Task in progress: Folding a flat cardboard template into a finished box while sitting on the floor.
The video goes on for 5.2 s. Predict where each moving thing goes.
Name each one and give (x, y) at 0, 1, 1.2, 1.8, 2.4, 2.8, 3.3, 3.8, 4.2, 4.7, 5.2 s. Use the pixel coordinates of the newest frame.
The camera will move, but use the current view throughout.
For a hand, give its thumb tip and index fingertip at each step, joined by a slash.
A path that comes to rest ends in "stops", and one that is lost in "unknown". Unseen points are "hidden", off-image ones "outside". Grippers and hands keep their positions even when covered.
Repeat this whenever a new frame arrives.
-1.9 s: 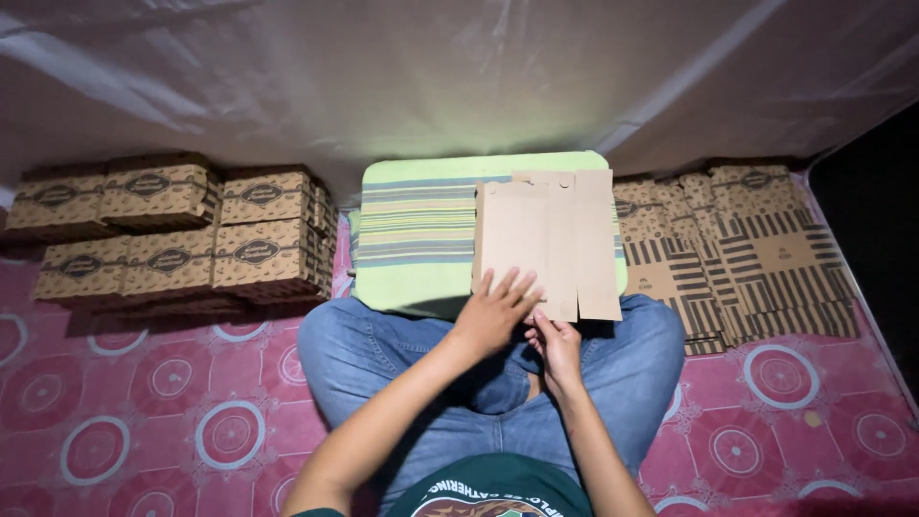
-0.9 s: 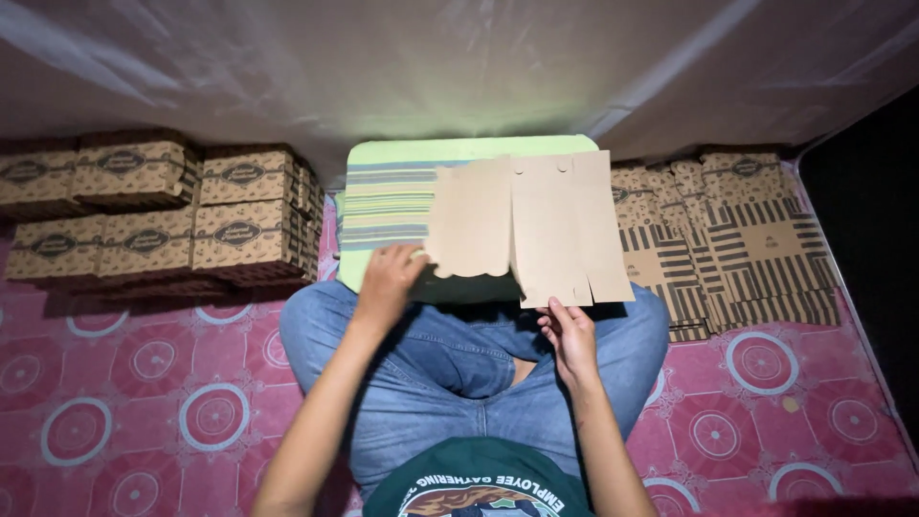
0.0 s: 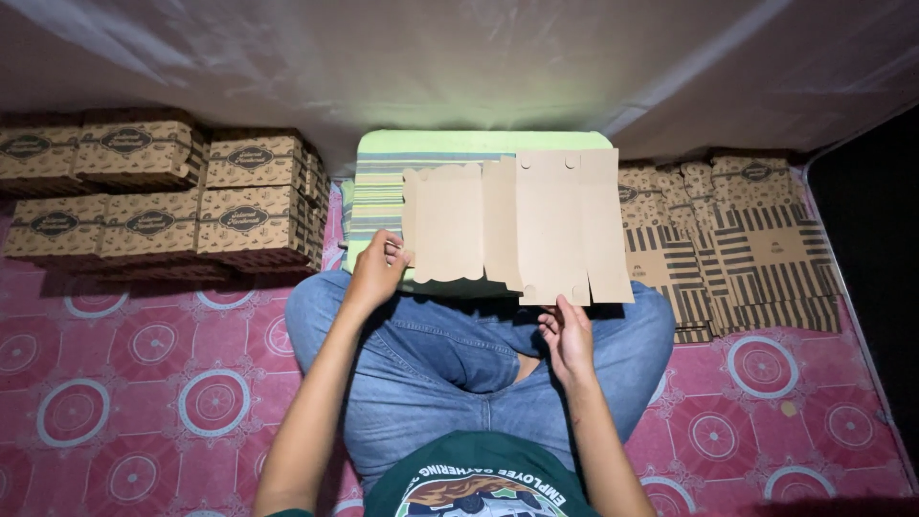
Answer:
left hand: (407, 260)/(401, 247) (456, 259)/(454, 254) (469, 265)/(456, 260) (434, 265)/(424, 266) (503, 259)/(501, 250) (502, 263)/(502, 238) (517, 265)/(515, 245) stops
right hand: (562, 295)/(560, 305) (565, 294)/(561, 300) (565, 295)/(561, 299) (564, 296)/(560, 300) (562, 295)/(557, 299) (560, 295)/(555, 300) (556, 286)/(561, 266) (530, 295)/(530, 266) (573, 294)/(578, 268) (603, 321)/(613, 327) (590, 285)/(596, 267)

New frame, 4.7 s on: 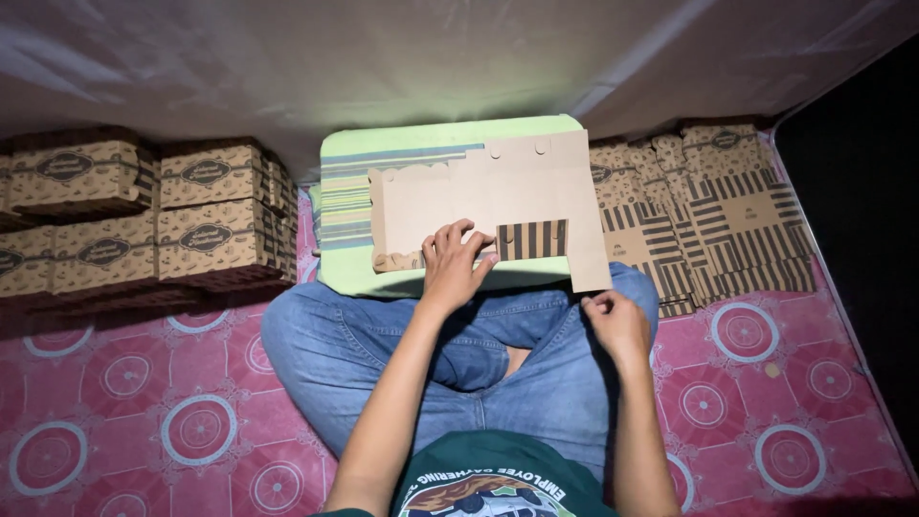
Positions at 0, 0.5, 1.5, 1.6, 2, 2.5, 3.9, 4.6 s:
brown cardboard box template: (491, 203) (490, 202) (484, 208) (482, 206) (475, 230) (441, 257) (462, 235) (473, 205)
left hand: (496, 258)/(490, 243) (495, 259)/(489, 244) (386, 265)/(361, 256) (396, 275)/(363, 258) (501, 355)/(481, 312) (461, 360)/(490, 334) (338, 250)/(320, 224) (381, 294)/(391, 256)
right hand: (585, 304)/(595, 309) (566, 270)/(571, 252) (580, 242)/(601, 228) (579, 242)/(598, 232) (556, 290)/(559, 296) (449, 372)/(453, 371) (586, 231)/(592, 209) (565, 215)/(573, 193)

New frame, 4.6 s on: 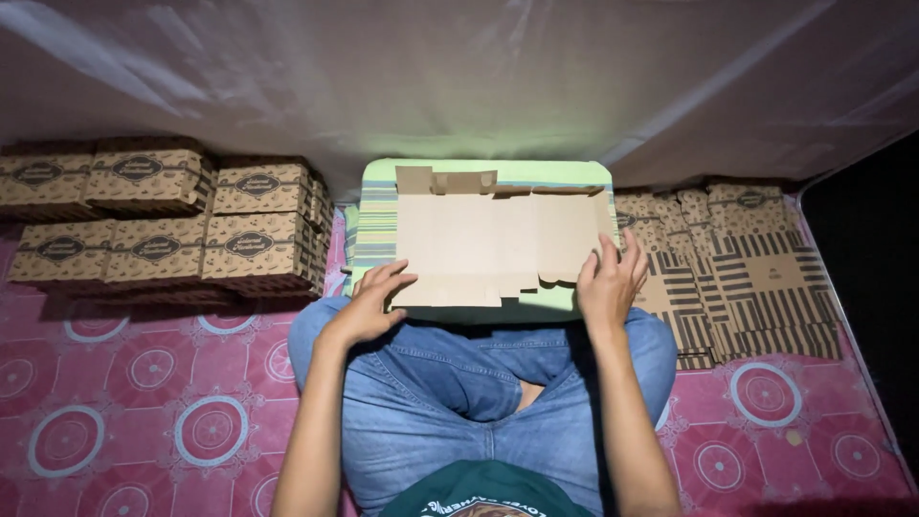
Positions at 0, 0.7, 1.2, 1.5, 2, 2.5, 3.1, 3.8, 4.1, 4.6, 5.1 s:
left hand: (404, 315)/(418, 279) (423, 274)/(395, 251) (400, 274)/(393, 255) (405, 282)/(425, 271) (433, 295)/(434, 273) (436, 271)/(429, 267) (476, 273)/(455, 240) (497, 296)/(493, 257) (501, 275)/(493, 259) (520, 276)/(504, 249) (524, 277)/(522, 254)
right hand: (591, 257)/(600, 237) (527, 270)/(527, 259) (528, 268)/(528, 259) (529, 268)/(529, 259) (529, 268)/(528, 259) (529, 268)/(528, 260) (530, 269)/(530, 260) (545, 263)/(544, 256) (567, 258)/(564, 252) (572, 256)/(569, 251) (551, 284)/(555, 264)

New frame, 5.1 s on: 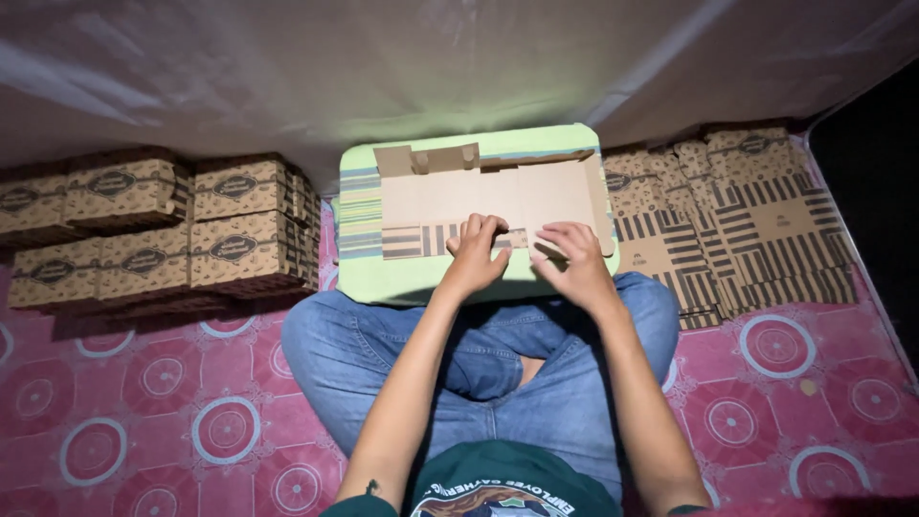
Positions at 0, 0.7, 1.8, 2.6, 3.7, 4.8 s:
left hand: (509, 253)/(505, 229) (515, 252)/(502, 236) (511, 253)/(499, 238) (511, 253)/(499, 239) (422, 232)/(397, 215) (529, 296)/(533, 277)
right hand: (536, 256)/(537, 236) (526, 248)/(550, 214) (586, 242)/(615, 214) (604, 234)/(605, 228) (594, 225)/(604, 208) (517, 100)/(504, 88)

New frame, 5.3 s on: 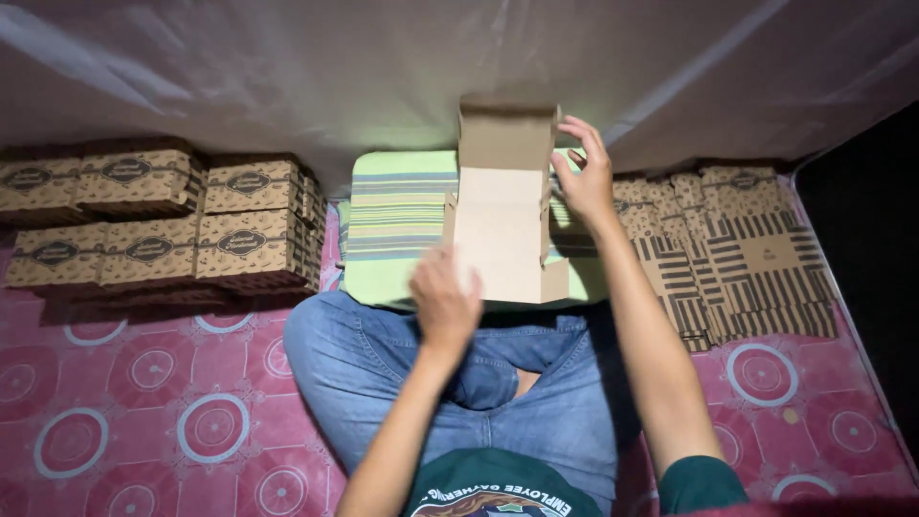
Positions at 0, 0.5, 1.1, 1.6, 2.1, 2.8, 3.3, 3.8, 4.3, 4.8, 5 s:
brown cardboard box template: (503, 205) (507, 207) (488, 220) (486, 214) (488, 204) (490, 199) (490, 203) stops
left hand: (476, 271)/(451, 248) (454, 259)/(441, 240) (437, 292)/(420, 269) (452, 328)/(448, 311) (448, 277)/(445, 272) (445, 258)/(442, 253) (440, 263)/(446, 253) (440, 275)/(434, 246) (445, 279)/(431, 245) (445, 277)/(423, 244) (445, 276)/(420, 245)
right hand: (553, 153)/(558, 125) (539, 240)/(553, 225) (541, 267)/(563, 245) (535, 322)/(536, 311) (544, 272)/(548, 267) (547, 254)/(550, 253) (450, 283)/(454, 264) (445, 286)/(451, 262) (450, 293)/(448, 267) stops

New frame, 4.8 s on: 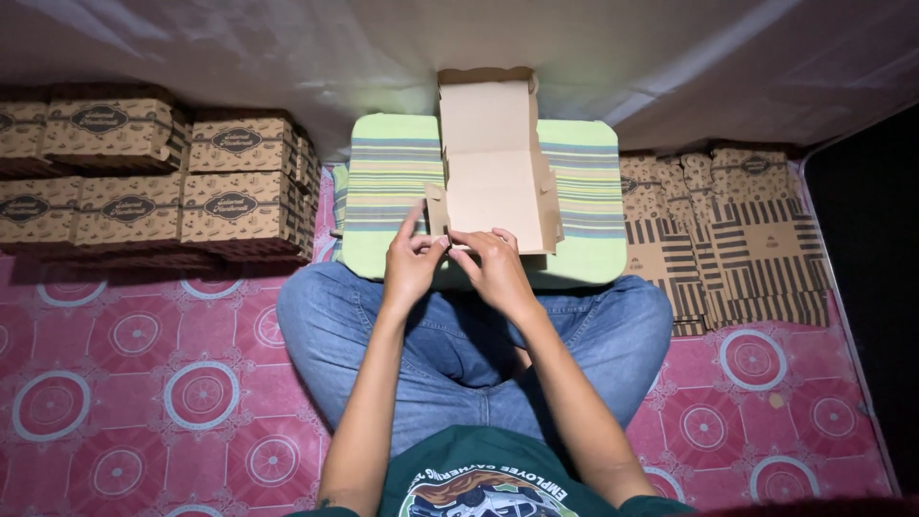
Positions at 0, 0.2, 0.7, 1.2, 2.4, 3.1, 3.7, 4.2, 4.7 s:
left hand: (445, 245)/(423, 210) (446, 244)/(420, 210) (449, 244)/(435, 221) (451, 241)/(438, 221) (452, 240)/(442, 238) (492, 235)/(484, 212) (546, 265)/(528, 255) (525, 257)/(525, 252) (526, 253)/(528, 248)
right hand: (452, 254)/(449, 236) (452, 255)/(448, 236) (460, 247)/(452, 239) (451, 244)/(455, 236) (457, 243)/(469, 225) (567, 227)/(577, 219) (542, 249)/(550, 239) (533, 259)/(544, 245) (533, 257)/(546, 242)

